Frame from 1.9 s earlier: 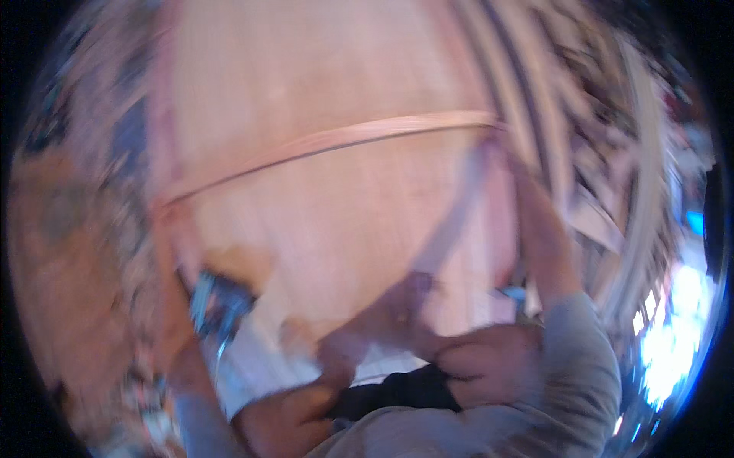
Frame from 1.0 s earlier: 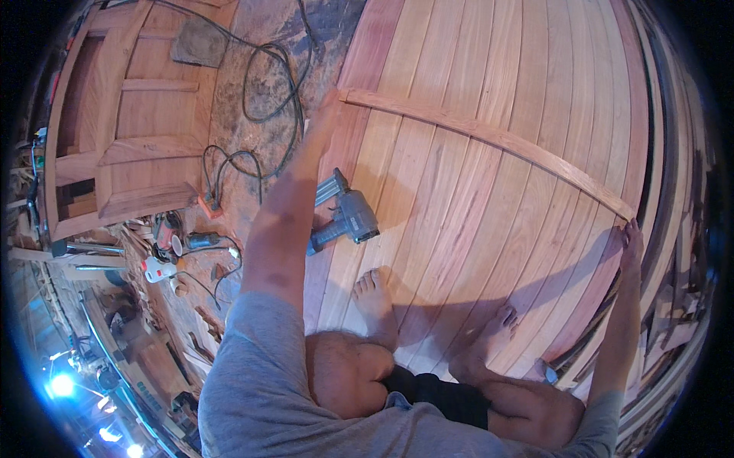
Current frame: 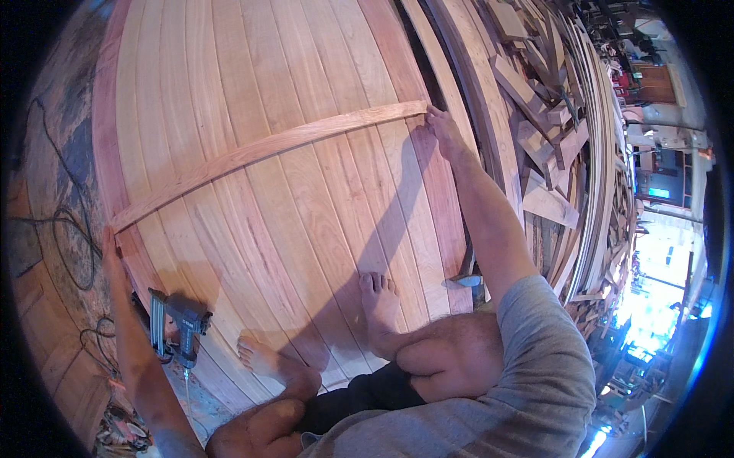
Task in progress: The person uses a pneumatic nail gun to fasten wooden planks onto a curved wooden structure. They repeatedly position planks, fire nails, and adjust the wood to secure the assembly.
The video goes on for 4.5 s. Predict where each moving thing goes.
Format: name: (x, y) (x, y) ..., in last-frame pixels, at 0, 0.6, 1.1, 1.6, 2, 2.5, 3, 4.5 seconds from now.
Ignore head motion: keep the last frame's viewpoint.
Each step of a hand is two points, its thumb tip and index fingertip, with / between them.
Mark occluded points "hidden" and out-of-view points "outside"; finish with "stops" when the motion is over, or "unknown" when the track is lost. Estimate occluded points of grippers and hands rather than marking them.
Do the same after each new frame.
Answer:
long narrow wooden strip: (262, 148) (268, 139) (249, 148) stops
blue-grey pneumatic nail gun: (179, 323) (179, 323) (171, 329) (109, 295) (117, 278) (118, 279) (134, 264) (158, 252)
left hand: (108, 233)/(107, 227) (122, 249)/(112, 238) (200, 331)/(178, 317) (116, 279)/(124, 276) (123, 258)/(131, 260) (131, 259)/(138, 262) (145, 247)/(152, 251) (173, 235)/(180, 238)
right hand: (428, 116)/(421, 104) (429, 102)/(428, 100) (303, 127)/(326, 119) (304, 132)/(322, 120) (306, 131)/(328, 119) (304, 132)/(327, 120) stops

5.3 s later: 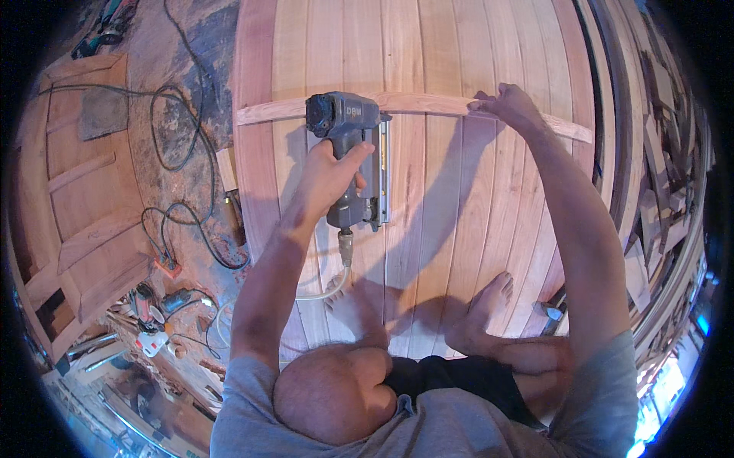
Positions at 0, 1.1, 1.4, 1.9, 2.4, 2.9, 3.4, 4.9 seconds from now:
blue-grey pneumatic nail gun: (351, 153) (416, 157) (422, 150) (430, 155) (456, 153) (488, 154) (492, 155) (587, 176)
left hand: (370, 145)/(362, 154) (429, 146)/(428, 151) (435, 136)/(433, 140) (445, 143)/(443, 149) (474, 142)/(470, 146) (512, 148)/(504, 153) (518, 151)/(512, 151) (560, 213)/(550, 192)
right hand: (476, 109)/(502, 93) (474, 103)/(486, 100) (514, 116)/(511, 117) (463, 192)/(465, 193) (471, 173)/(477, 182) (500, 177)/(504, 186) (506, 176)/(510, 185) (593, 178)/(591, 179)

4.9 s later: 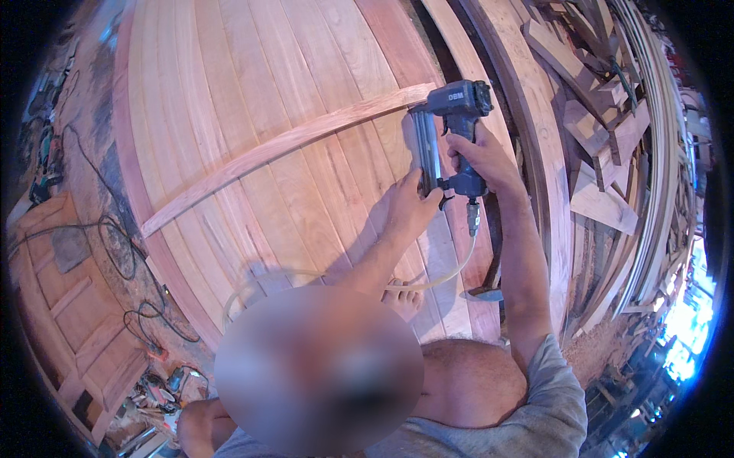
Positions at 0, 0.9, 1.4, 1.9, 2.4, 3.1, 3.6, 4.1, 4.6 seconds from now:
blue-grey pneumatic nail gun: (451, 135) (450, 143) (419, 144) (382, 153) (379, 162) (350, 166) (319, 178) (299, 187) (285, 192)
left hand: (437, 192)/(421, 173) (429, 201)/(424, 183) (403, 205)/(398, 184) (375, 211)/(372, 202) (366, 219)/(361, 199) (343, 226)/(331, 209) (318, 231)/(310, 218) (298, 240)/(292, 229) (283, 242)/(280, 232)
right hand: (450, 136)/(456, 136) (440, 140)/(440, 129) (409, 147)/(413, 136) (374, 156)/(374, 152) (366, 162)/(367, 158) (339, 169)/(337, 167) (304, 185)/(304, 180) (280, 197)/(280, 193) (262, 202)/(264, 195)

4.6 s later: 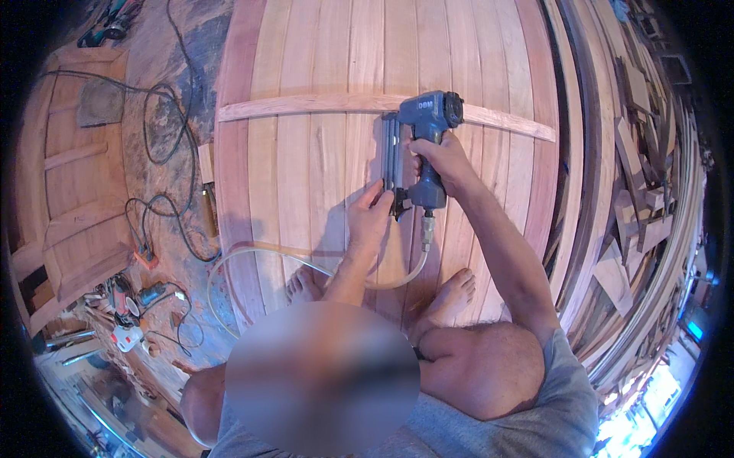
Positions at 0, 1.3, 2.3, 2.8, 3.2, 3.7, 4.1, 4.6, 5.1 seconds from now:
long narrow wooden strip: (388, 102) (388, 102) (388, 102) (388, 102) (388, 102) (394, 97) (376, 165) (383, 193) (380, 175)
blue-grey pneumatic nail gun: (421, 149) (372, 181) (332, 159) (301, 151) (263, 163) (191, 200) (236, 330) (265, 352) (266, 360)
left hand: (388, 193)/(379, 184) (340, 224)/(332, 204) (319, 215)/(313, 195) (297, 205)/(293, 189) (280, 206)/(258, 178) (231, 228)/(224, 216) (261, 349)/(239, 333) (256, 355)/(250, 344) (205, 213)/(203, 211)
right hand: (409, 146)/(408, 141) (370, 174)/(366, 168) (321, 151)/(321, 146) (295, 142)/(296, 141) (257, 162)/(265, 167) (400, 111)/(398, 98) (396, 179)/(391, 167) (380, 219)/(377, 206) (542, 210)/(539, 198)

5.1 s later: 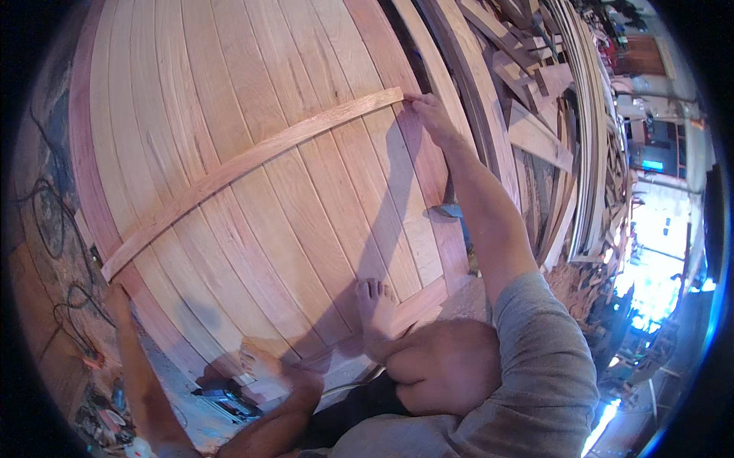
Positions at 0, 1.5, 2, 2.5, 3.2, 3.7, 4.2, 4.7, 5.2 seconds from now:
long narrow wooden strip: (243, 163) (253, 158) (241, 165) (237, 166) (251, 158) (249, 156) (225, 172) stops
blue-grey pneumatic nail gun: (229, 400) (229, 400) (229, 400) (229, 400) (229, 400) (229, 400) (222, 399) (150, 391) (116, 325)
left hand: (116, 287)/(115, 288) (105, 264)/(96, 255) (113, 259)/(104, 252) (116, 264)/(104, 257) (107, 268)/(99, 258) (128, 312)/(111, 304) (249, 388)/(227, 396) (162, 367)/(165, 367) (125, 299)/(131, 299)
right hand: (414, 103)/(406, 95) (420, 115)/(413, 110) (431, 113)/(427, 107) (433, 109)/(427, 102) (417, 116)/(412, 106) (424, 113)/(422, 105) (283, 157)/(272, 154) (280, 165)/(269, 158) (283, 169)/(273, 162)

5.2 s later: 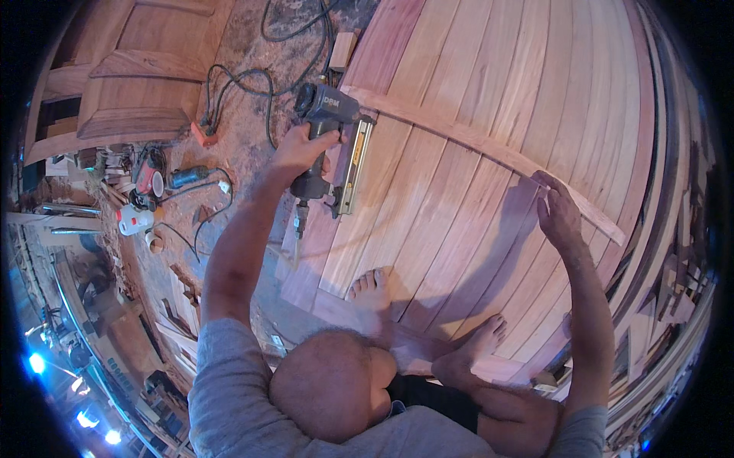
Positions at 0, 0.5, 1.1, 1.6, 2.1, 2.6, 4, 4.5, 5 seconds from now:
long narrow wooden strip: (495, 149) (495, 148) (497, 151) (493, 150) (494, 151) (494, 152) (509, 158) stops
blue-grey pneumatic nail gun: (333, 143) (345, 152) (370, 154) (408, 163) (437, 175) (451, 181) (521, 216) (552, 232) (562, 239)
left hand: (337, 134)/(336, 140) (354, 148)/(350, 152) (372, 146)/(370, 151) (409, 158)/(405, 162) (439, 171)/(427, 172) (452, 178)/(438, 179) (511, 196)/(505, 200) (545, 217)/(536, 217) (561, 230)/(550, 227)
right hand: (542, 198)/(541, 187) (540, 197)/(539, 182) (540, 198)/(540, 186) (544, 198)/(539, 184) (541, 199)/(535, 179) (540, 197)/(534, 179) (496, 233)/(500, 241) (522, 245)/(525, 254) (535, 254)/(533, 263)

